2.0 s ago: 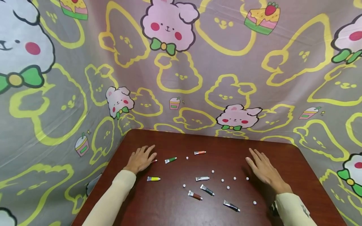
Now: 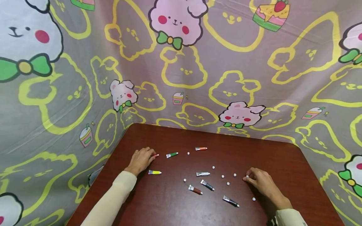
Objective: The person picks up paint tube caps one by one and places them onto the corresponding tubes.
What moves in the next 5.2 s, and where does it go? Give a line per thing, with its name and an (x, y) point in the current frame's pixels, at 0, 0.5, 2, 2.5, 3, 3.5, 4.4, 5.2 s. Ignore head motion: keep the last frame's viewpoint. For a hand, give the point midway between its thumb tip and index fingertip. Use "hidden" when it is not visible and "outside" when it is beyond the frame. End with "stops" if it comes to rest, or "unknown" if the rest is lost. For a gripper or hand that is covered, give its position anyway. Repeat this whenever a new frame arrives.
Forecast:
red paint tube: (154, 156) (156, 156) (182, 169) (189, 170) (192, 173) (195, 178) (201, 185) (205, 190)
small white tube cap: (247, 176) hidden (230, 177) hidden hidden hidden (214, 186) (209, 190)
left hand: (154, 157) (155, 158) (182, 170) (187, 172) (192, 175) (195, 179) (201, 186) (205, 191)
right hand: (245, 179) (245, 178) (229, 180) (226, 181) (222, 182) (220, 183) (212, 188) (208, 192)

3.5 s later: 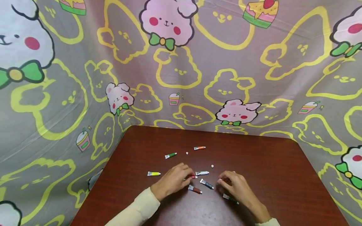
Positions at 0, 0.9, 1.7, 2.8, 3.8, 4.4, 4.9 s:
red paint tube: (192, 177) (199, 184) (203, 188) stops
left hand: (193, 178) (199, 186) (203, 190) stops
right hand: (218, 181) (211, 187) (206, 191) stops

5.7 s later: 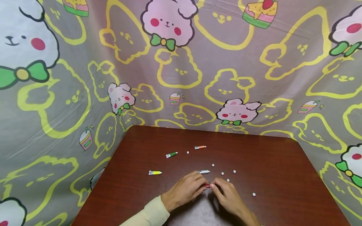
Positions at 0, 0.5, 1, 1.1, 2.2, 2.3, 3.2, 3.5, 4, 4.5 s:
red paint tube: (206, 185) (205, 184) (199, 177) (197, 175) (182, 167) (183, 167) (181, 167) stops
small white tube cap: (210, 185) (209, 184) (203, 177) (201, 175) (186, 166) stops
left hand: (208, 188) (207, 186) (200, 178) (198, 177) (183, 169) (183, 169) (179, 168) (172, 169) (164, 172) (159, 175)
right hand: (211, 188) (210, 187) (215, 187) (217, 187) (230, 185) (232, 185) (243, 188) (244, 189) (247, 189) (248, 192)

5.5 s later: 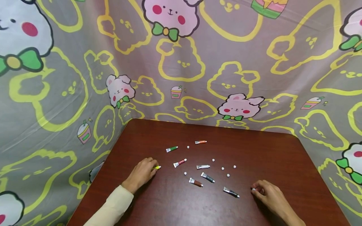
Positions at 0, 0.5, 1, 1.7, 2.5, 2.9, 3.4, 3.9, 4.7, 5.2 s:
yellow paint tube: (157, 168) (162, 168) (169, 168) (183, 171) (194, 178) (199, 182) (202, 186) (206, 188) stops
small white tube cap: (254, 189) (251, 187) (248, 185) (240, 183) (229, 185) (224, 186) (219, 187) (215, 189) (211, 189) (210, 189)
left hand: (156, 169) (161, 169) (168, 170) (182, 173) (192, 179) (198, 183) (202, 187) (204, 189) stops
right hand: (253, 192) (250, 189) (247, 186) (240, 184) (227, 187) (222, 188) (217, 189) (213, 191) (209, 192) (209, 191)

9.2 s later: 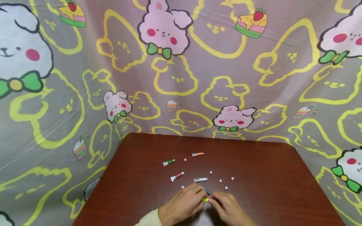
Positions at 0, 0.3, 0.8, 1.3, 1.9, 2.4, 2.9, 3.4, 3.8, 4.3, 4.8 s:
yellow paint tube: (205, 200) (205, 199) (202, 198) (194, 196) (178, 191) (171, 193) (169, 195) (165, 195) stops
small white tube cap: (209, 200) (209, 200) (204, 198) (198, 196) (181, 191) (175, 192) (173, 195) (172, 195) hidden hidden hidden
left hand: (206, 201) (206, 201) (204, 200) (194, 198) (177, 193) (170, 195) (168, 197) (168, 197) (174, 195) (186, 195) (194, 199)
right hand: (209, 202) (208, 202) (207, 201) (213, 196) (221, 189) (224, 186) (227, 182) (230, 180) (231, 179) (231, 177) (230, 180)

